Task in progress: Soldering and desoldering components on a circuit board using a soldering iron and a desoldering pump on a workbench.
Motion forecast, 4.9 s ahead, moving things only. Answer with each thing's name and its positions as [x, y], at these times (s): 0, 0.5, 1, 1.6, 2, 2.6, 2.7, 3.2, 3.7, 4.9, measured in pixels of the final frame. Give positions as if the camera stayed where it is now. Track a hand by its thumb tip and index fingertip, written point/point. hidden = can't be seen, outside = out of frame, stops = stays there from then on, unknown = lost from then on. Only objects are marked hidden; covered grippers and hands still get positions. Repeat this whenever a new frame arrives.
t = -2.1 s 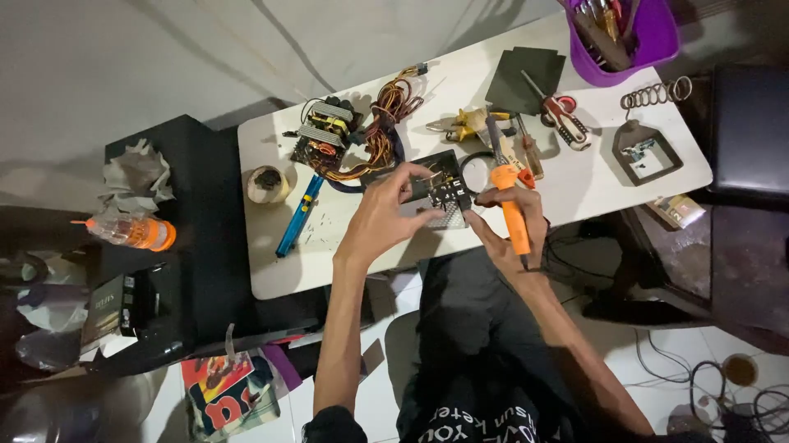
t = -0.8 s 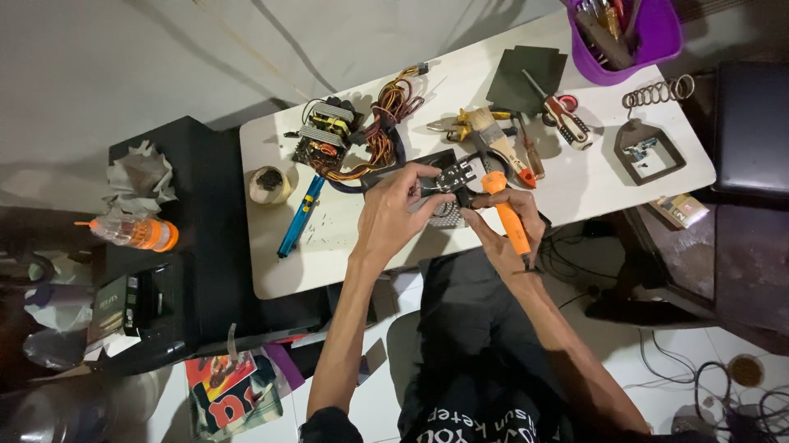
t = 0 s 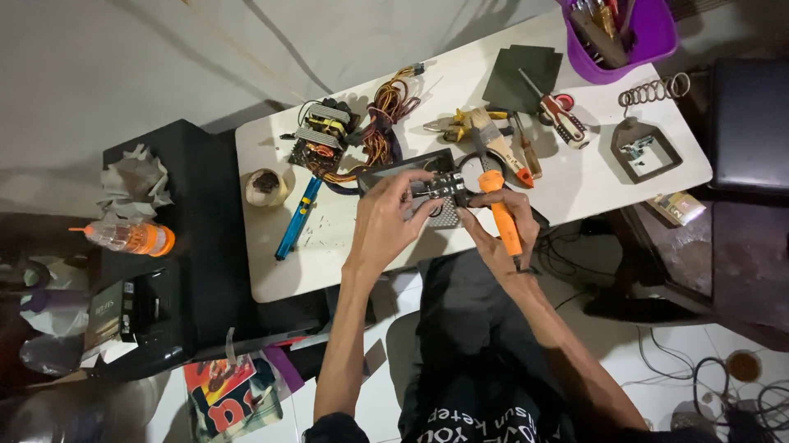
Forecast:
small black circuit board: [444, 186] [441, 198] [443, 203] [434, 178] [433, 174] [432, 175] [432, 174] [434, 179] [437, 190] [442, 198]
left hand: [438, 203]/[432, 178] [430, 209]/[430, 189] [429, 215]/[432, 196] [432, 199]/[417, 184] [433, 195]/[414, 183] [433, 195]/[418, 176] [433, 193]/[422, 173] [432, 199]/[429, 175] [436, 207]/[439, 181] [435, 214]/[439, 191]
right hand: [468, 205]/[483, 195] [450, 223]/[487, 192] [474, 225]/[476, 199] [458, 213]/[479, 194] [449, 204]/[478, 190] [447, 209]/[476, 186] [456, 206]/[479, 185] [454, 210]/[475, 190] stops

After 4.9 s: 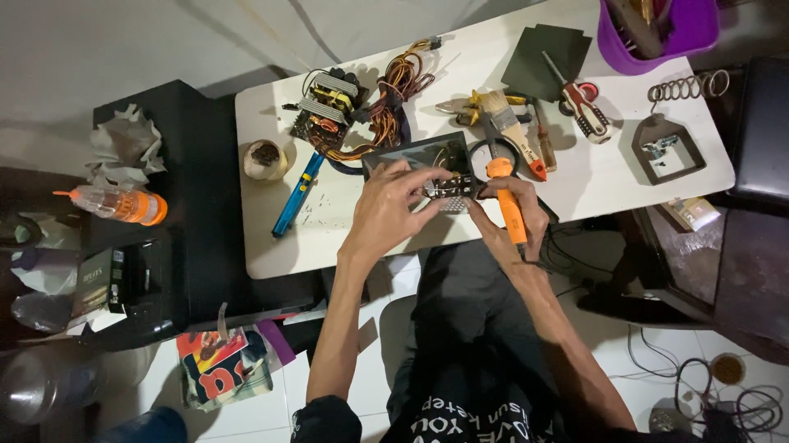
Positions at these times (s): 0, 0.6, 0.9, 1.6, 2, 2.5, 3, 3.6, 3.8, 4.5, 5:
orange soldering iron: [507, 197] [506, 197] [506, 197] [504, 197] [504, 198] [504, 198] [505, 199] [502, 201] [516, 195] [538, 150] [539, 155]
small black circuit board: [452, 187] [450, 176] [446, 159] [469, 158] [461, 166] [463, 154] [473, 148] [480, 157] stops
left hand: [444, 203]/[450, 179] [446, 197]/[447, 167] [447, 183]/[440, 153] [467, 177]/[461, 151] [459, 184]/[457, 154] [460, 176]/[451, 149] [471, 164]/[461, 139] [477, 179]/[472, 150] [474, 180]/[472, 150] [465, 184]/[463, 156] [462, 183]/[450, 148]
right hand: [459, 201]/[489, 178] [461, 202]/[488, 181] [460, 198]/[486, 183] [464, 199]/[488, 183] [466, 200]/[489, 184] [462, 196]/[489, 182] [486, 188]/[491, 176] [466, 202]/[489, 187] [485, 196]/[501, 182] [502, 154]/[524, 138] [503, 158]/[525, 143]

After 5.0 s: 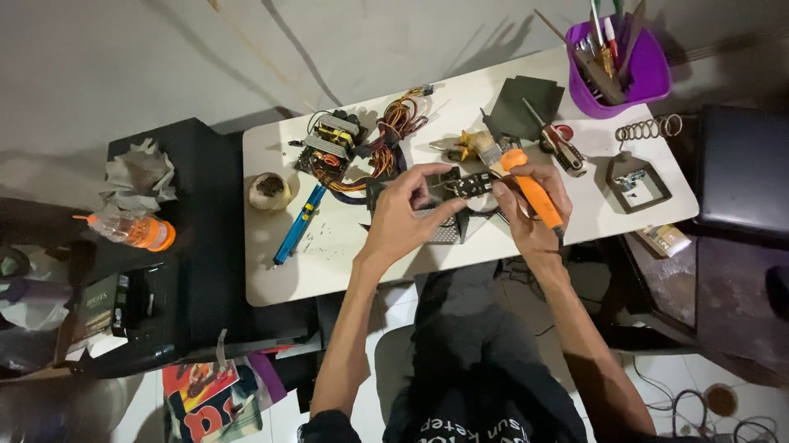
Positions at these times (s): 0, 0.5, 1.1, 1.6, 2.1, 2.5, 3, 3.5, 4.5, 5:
orange soldering iron: [526, 181] [536, 168] [531, 186] [528, 192] [525, 193] [525, 193] [521, 196] [517, 207] [511, 225] [512, 229]
small black circuit board: [473, 185] [476, 185] [470, 177] [478, 187] [480, 190] [482, 191] [483, 192] [491, 203] [496, 213] [498, 215]
left hand: [460, 205]/[449, 175] [445, 193]/[429, 166] [404, 174]/[403, 175] [400, 180]/[400, 177] [402, 181]/[403, 181] [402, 185]/[403, 183] [404, 181]/[406, 181] [403, 203]/[408, 197] [362, 212]/[368, 194] [380, 242]/[373, 203]
right hand: [495, 183]/[514, 170] [505, 175]/[519, 156] [509, 192]/[520, 177] [502, 196]/[516, 180] [503, 198]/[515, 184] [503, 199]/[513, 186] [502, 202]/[514, 189] [489, 225]/[507, 199] [485, 240]/[508, 218] [486, 239]/[514, 220]

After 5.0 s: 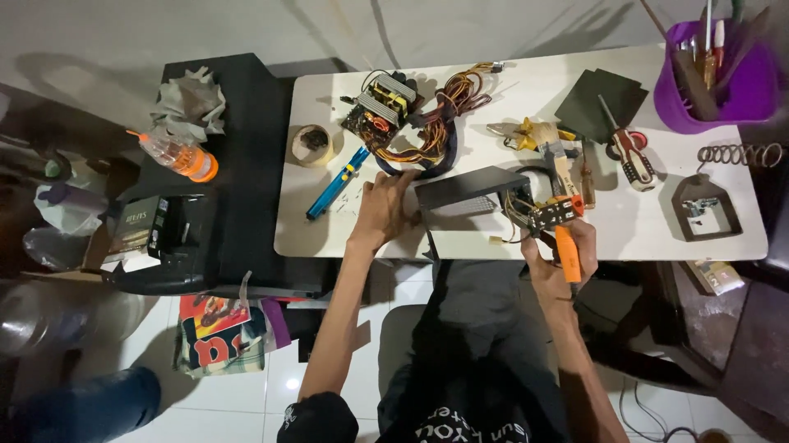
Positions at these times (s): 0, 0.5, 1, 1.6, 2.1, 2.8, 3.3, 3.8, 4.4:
orange soldering iron: [563, 231] [562, 223] [560, 213] [552, 206] [539, 201] [542, 202] [636, 189] [687, 190] [664, 156]
small black circuit board: [554, 214] [550, 205] [548, 185] [538, 175] [524, 166] [508, 167] stops
black perforated metal casing: [471, 203] [473, 200] [471, 192] [462, 188] [450, 179] [457, 184] stops
power supply board with colored wires: [381, 106] [381, 106] [381, 106] [399, 96] [407, 91] [418, 88] stops
left hand: [417, 217]/[419, 176] [424, 233]/[418, 172] [427, 243]/[408, 181] [423, 239]/[411, 167] [424, 237]/[404, 175] [361, 189]/[356, 168] [442, 127]/[469, 122] [487, 142]/[487, 139] [490, 133]/[493, 134]
right hand: [532, 236]/[567, 223] [529, 225]/[558, 213] [528, 214]/[557, 199] [522, 206]/[542, 192] [508, 199]/[531, 185] [501, 206]/[527, 186] [625, 192]/[633, 179] [702, 189]/[676, 166] [667, 150]/[634, 150]

